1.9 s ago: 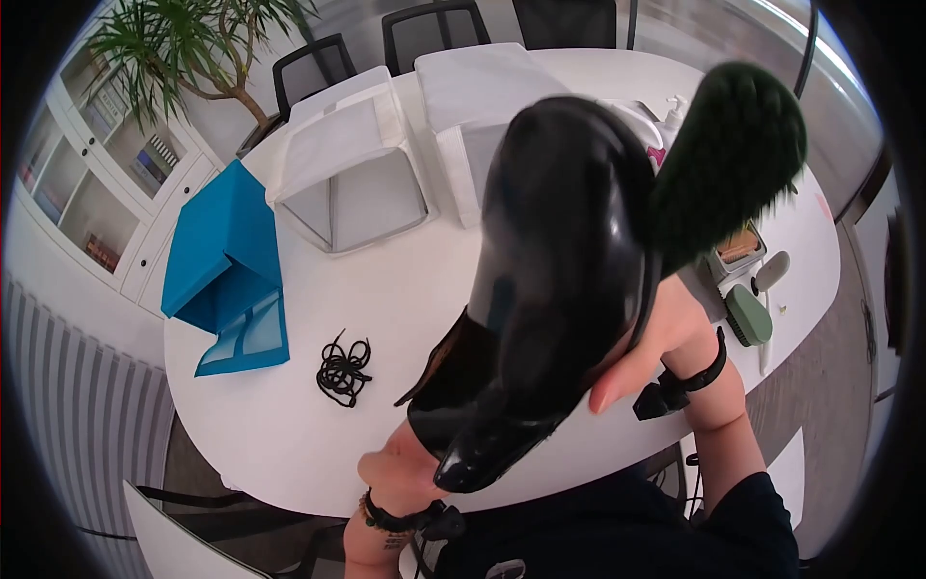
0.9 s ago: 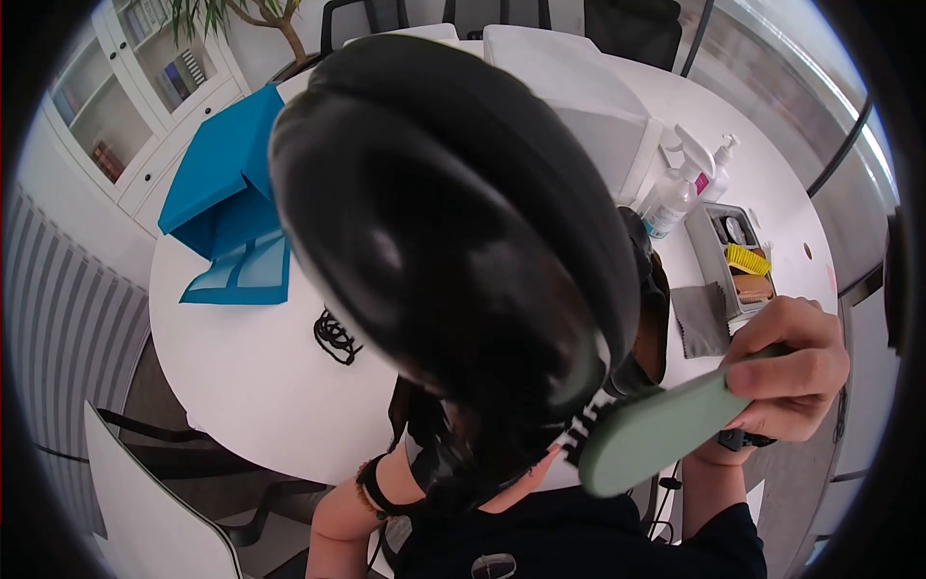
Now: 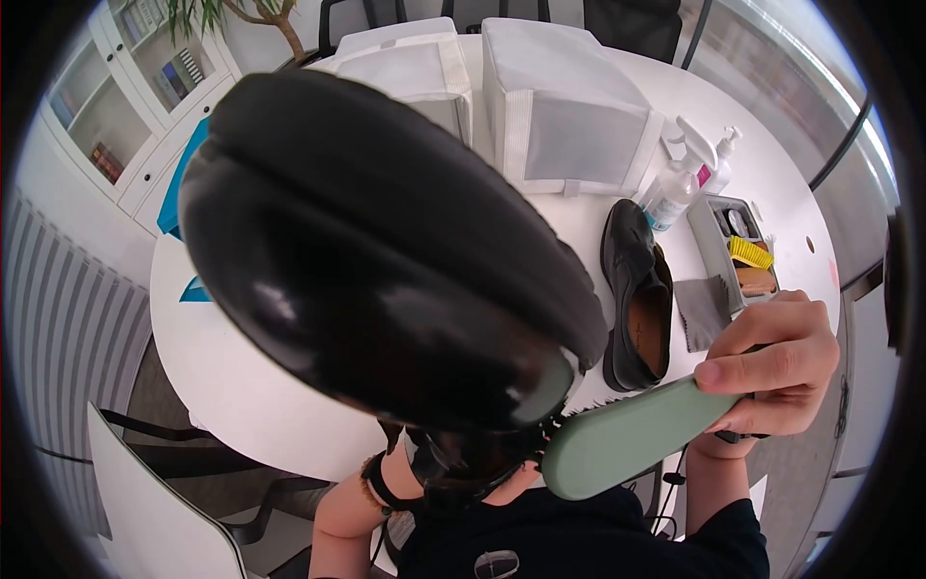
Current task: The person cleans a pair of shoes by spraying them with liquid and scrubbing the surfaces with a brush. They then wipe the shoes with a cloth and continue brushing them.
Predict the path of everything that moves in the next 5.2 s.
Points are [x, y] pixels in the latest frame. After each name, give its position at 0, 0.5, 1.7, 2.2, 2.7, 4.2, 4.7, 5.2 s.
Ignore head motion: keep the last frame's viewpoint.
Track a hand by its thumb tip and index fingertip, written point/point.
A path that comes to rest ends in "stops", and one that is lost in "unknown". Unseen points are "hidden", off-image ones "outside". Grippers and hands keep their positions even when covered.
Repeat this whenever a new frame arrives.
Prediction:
black leather shoe: [405, 282] [368, 301] [434, 272] [427, 266] [406, 266] [436, 267] [440, 267] [453, 266]
green long-handled brush: [663, 421] [662, 422] [666, 395] [655, 409] [651, 414] [640, 402] [639, 402] [635, 389]
left hand: [508, 430]/[533, 418] [502, 437]/[532, 442] [499, 443]/[524, 449] [513, 432]/[536, 432] [507, 439]/[526, 432] [501, 447]/[513, 430] [503, 449]/[516, 433] [509, 444]/[521, 427]
right hand: [708, 431]/[705, 375] [710, 441]/[700, 379] [706, 426]/[699, 354] [705, 448]/[692, 368] [703, 454]/[689, 375] [685, 449]/[681, 359] [682, 436]/[683, 356] [678, 432]/[677, 347]

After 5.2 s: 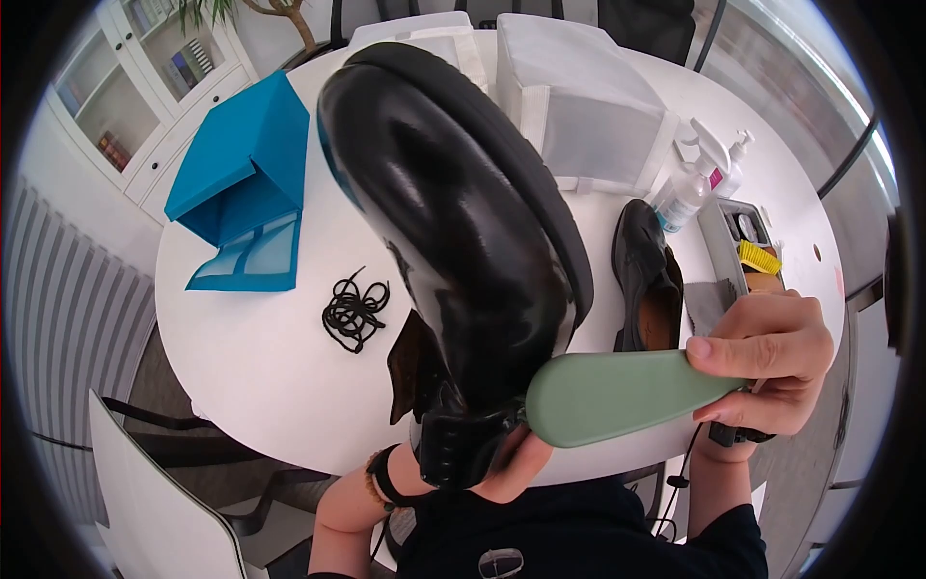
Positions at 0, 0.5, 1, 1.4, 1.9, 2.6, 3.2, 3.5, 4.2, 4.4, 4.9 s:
black leather shoe: [466, 261] [486, 258] [474, 259] [456, 257] [458, 262] [453, 264] [379, 332] [402, 331] [425, 294] [449, 281] [456, 274]
green long-handled brush: [651, 389] [635, 389] [567, 456] [576, 371] [635, 302] [655, 206] [547, 363] [564, 377] [574, 392] stops
gray cloth: [710, 305] [710, 305] [710, 305] [710, 305] [710, 305] [710, 305] [710, 305] [710, 305] [712, 329] [711, 325] [523, 374]
left hand: [517, 441]/[530, 425] [538, 437]/[549, 420] [528, 402]/[553, 386] [502, 386]/[521, 358] [523, 405]/[547, 389] [527, 411]/[545, 387] [448, 400]/[432, 341] [486, 395]/[471, 345] [523, 419]/[527, 392] [545, 422]/[552, 397] [550, 459]/[553, 448]
right hand: [691, 434]/[694, 349] [686, 421]/[686, 341] [627, 464]/[606, 455] [635, 423]/[653, 349] [672, 368]/[703, 272] [693, 281]/[687, 199] [563, 430]/[556, 399] [574, 447]/[567, 421] [702, 336]/[699, 286] [707, 326]/[713, 297] [530, 440]/[508, 427]

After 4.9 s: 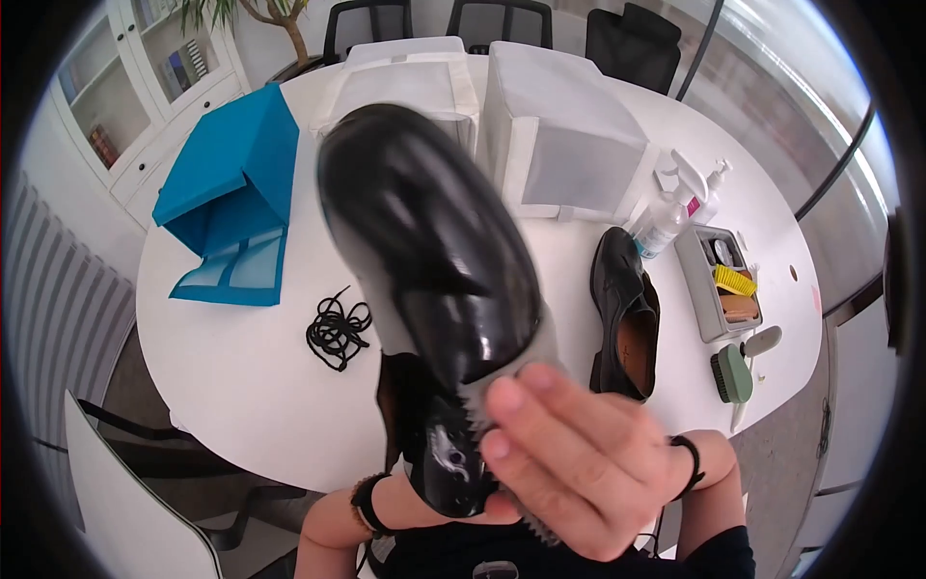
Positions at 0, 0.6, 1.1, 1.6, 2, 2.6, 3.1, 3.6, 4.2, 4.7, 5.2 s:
black leather shoe: [441, 297] [496, 304] [520, 320] [521, 312] [513, 310] [432, 314] [421, 294] [429, 289] [418, 298] stops
black leather shoe: [625, 314] [625, 314] [625, 314] [625, 314] [625, 314] [625, 314] [625, 314] [625, 314] [636, 319] [584, 297] [555, 298]
gray cloth: [514, 391] [517, 495] [549, 434] [562, 492] [555, 453] [737, 321] [683, 329] [696, 343] stops
left hand: [533, 475]/[536, 464] [488, 500]/[491, 484] [524, 490]/[528, 462] [511, 500]/[523, 477] [502, 492]/[518, 473] [483, 394]/[469, 335] [469, 345]/[452, 339] [474, 327]/[429, 336] [572, 464]/[579, 433] [613, 367]/[601, 348] [615, 339]/[558, 341]
right hand: [521, 452]/[502, 439] [499, 479]/[494, 469] [547, 469]/[515, 444] [564, 548]/[545, 542] [547, 499]/[542, 474] [747, 291]/[748, 277] [690, 358]/[697, 335] [663, 379]/[677, 354] [633, 410]/[647, 383] [568, 413]/[574, 385] [709, 218]/[735, 184]

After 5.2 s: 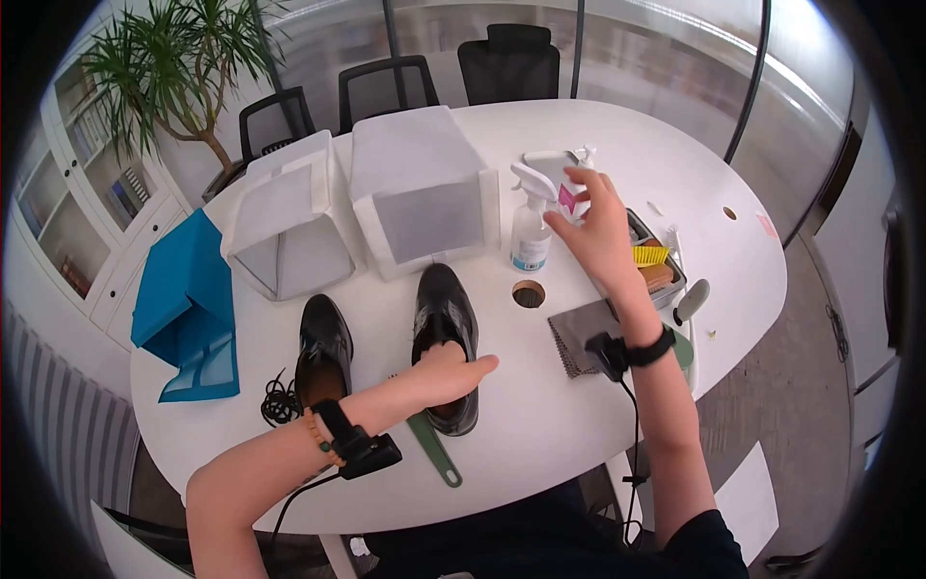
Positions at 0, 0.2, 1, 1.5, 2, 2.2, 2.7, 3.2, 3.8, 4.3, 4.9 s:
black leather shoe: [444, 336] [444, 335] [416, 261] [308, 229] [297, 226] [283, 234] [255, 251] [222, 255] [291, 254] [346, 252] [324, 269]
clear spray bottle with white trigger: [530, 227] [530, 227] [576, 222] [459, 487] [456, 477] [457, 487] [506, 483] [419, 453] [460, 456] [512, 445] [502, 467]
left hand: [493, 357]/[453, 371] [493, 357]/[459, 369] [466, 384]/[457, 341] [329, 401]/[299, 314] [304, 426]/[269, 318] [282, 450]/[252, 330] [298, 490]/[268, 359] [278, 431]/[268, 322] [260, 426]/[278, 320] [290, 440]/[295, 367] [258, 448]/[264, 329]
right hand: [551, 217]/[569, 172] [527, 209]/[560, 159] [589, 169]/[611, 125] [433, 569]/[522, 345] [410, 546]/[388, 429] [362, 544]/[398, 468] outside/[645, 466] outside/[450, 393] outside/[405, 414] [571, 567]/[431, 393] [549, 546]/[432, 365]

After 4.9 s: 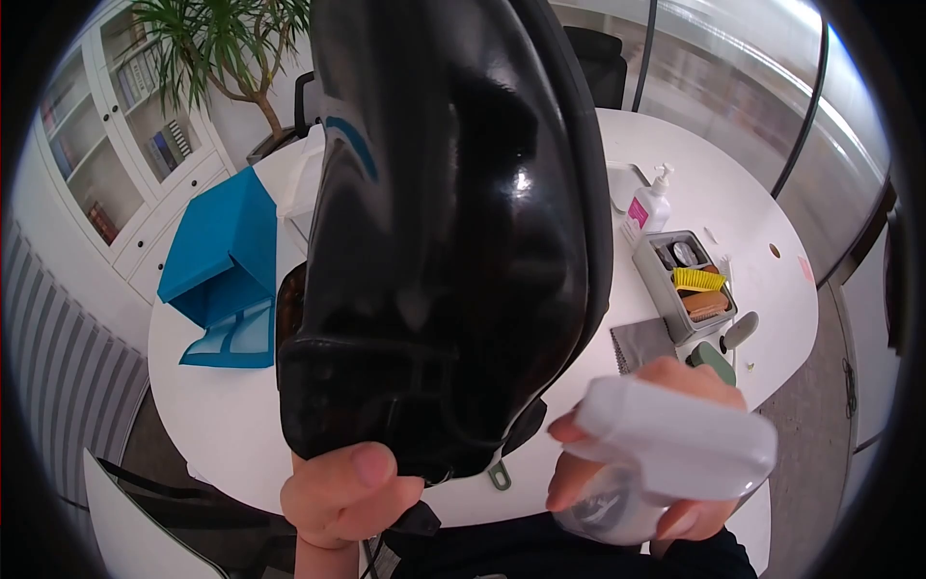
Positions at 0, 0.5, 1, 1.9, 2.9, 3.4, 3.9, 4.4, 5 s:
black leather shoe: [449, 246] [488, 240] [466, 251] [446, 263] [513, 256] [485, 254] [491, 261] [475, 248] [499, 254]
clear spray bottle with white trigger: [644, 470] [651, 454] [649, 472] [611, 480] [663, 445] [682, 451] [677, 457] [613, 486] [673, 430]
left hand: [371, 460]/[367, 307] [431, 464]/[406, 360] [393, 459]/[377, 327] [415, 447]/[428, 352] [433, 495]/[407, 355] [335, 500]/[377, 353] [347, 504]/[377, 338] [374, 508]/[381, 362] [445, 485]/[417, 404]
right hand: [704, 535]/[617, 366] [703, 524]/[612, 392] [683, 550]/[613, 406] [569, 547]/[539, 445] [669, 531]/[616, 370] [730, 518]/[639, 388] [730, 521]/[649, 379] [595, 558]/[564, 449] [699, 527]/[661, 313]

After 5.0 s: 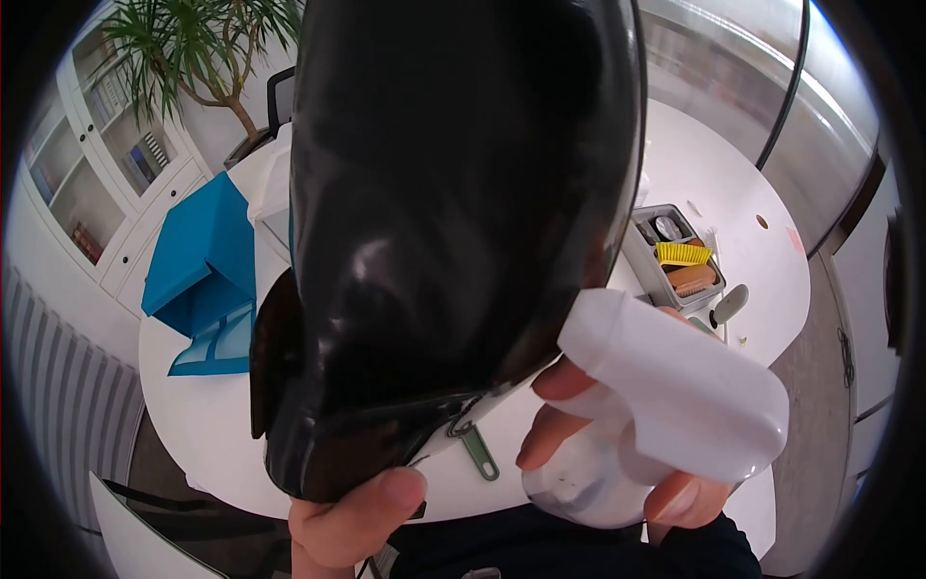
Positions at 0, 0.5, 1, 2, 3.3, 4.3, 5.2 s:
black leather shoe: [451, 239] [439, 233] [426, 217] [447, 218] [409, 240] [405, 241] [392, 251]
clear spray bottle with white trigger: [644, 427] [642, 471] [606, 493] [675, 447] [587, 490] [580, 470] [642, 438]
left hand: [407, 484]/[379, 400] [363, 474]/[332, 333] [297, 475]/[347, 356] [383, 484]/[346, 377] [311, 450]/[345, 406] [352, 481]/[325, 352] [275, 491]/[300, 341]
right hand: [681, 531]/[623, 294] [649, 561]/[580, 415] outside/[544, 458] [698, 533]/[623, 335] [579, 578]/[528, 457] [607, 564]/[539, 422] [682, 527]/[592, 360]

